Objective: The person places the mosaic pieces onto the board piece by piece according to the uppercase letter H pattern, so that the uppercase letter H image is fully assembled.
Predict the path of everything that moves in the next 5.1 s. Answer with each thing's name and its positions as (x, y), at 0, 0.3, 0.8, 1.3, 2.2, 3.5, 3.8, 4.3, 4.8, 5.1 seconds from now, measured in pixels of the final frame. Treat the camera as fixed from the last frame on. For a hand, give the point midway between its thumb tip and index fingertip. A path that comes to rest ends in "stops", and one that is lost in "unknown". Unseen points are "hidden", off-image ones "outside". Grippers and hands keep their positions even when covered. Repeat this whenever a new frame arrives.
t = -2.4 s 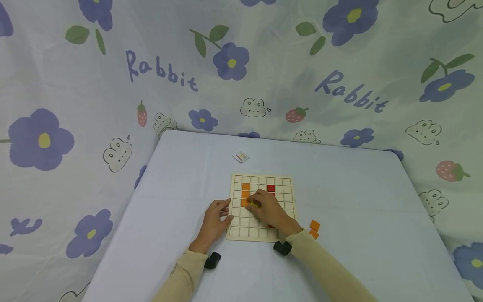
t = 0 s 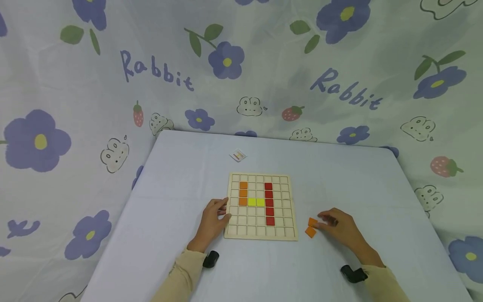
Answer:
orange square mosaic tile: (312, 222) (313, 223) (313, 222) (313, 220) (313, 215) (284, 205) (271, 202) (252, 199) (245, 203) (244, 207)
right hand: (315, 224) (314, 227) (313, 228) (315, 226) (314, 220) (283, 210) (270, 208) (251, 204) (242, 208) (241, 211)

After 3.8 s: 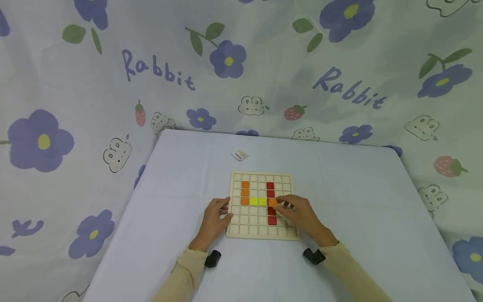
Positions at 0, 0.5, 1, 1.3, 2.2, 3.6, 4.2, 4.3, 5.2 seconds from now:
orange square mosaic tile: (273, 202) (254, 199) (247, 203) (246, 207) stops
right hand: (271, 208) (253, 204) (243, 207) (242, 211) (241, 213) (298, 224) (308, 234) stops

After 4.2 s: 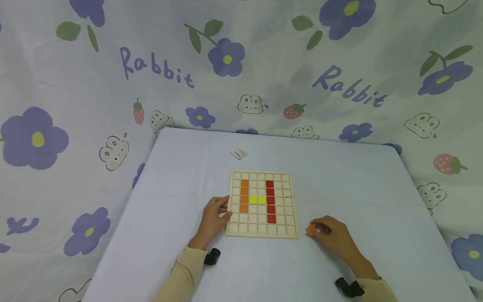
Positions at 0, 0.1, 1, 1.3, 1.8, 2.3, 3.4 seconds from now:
orange square mosaic tile: (312, 230) (311, 230) (308, 227) (298, 222) (272, 218) (253, 217) (243, 217)
right hand: (308, 232) (308, 233) (307, 232) (295, 227) (269, 224) (248, 223) (238, 222)

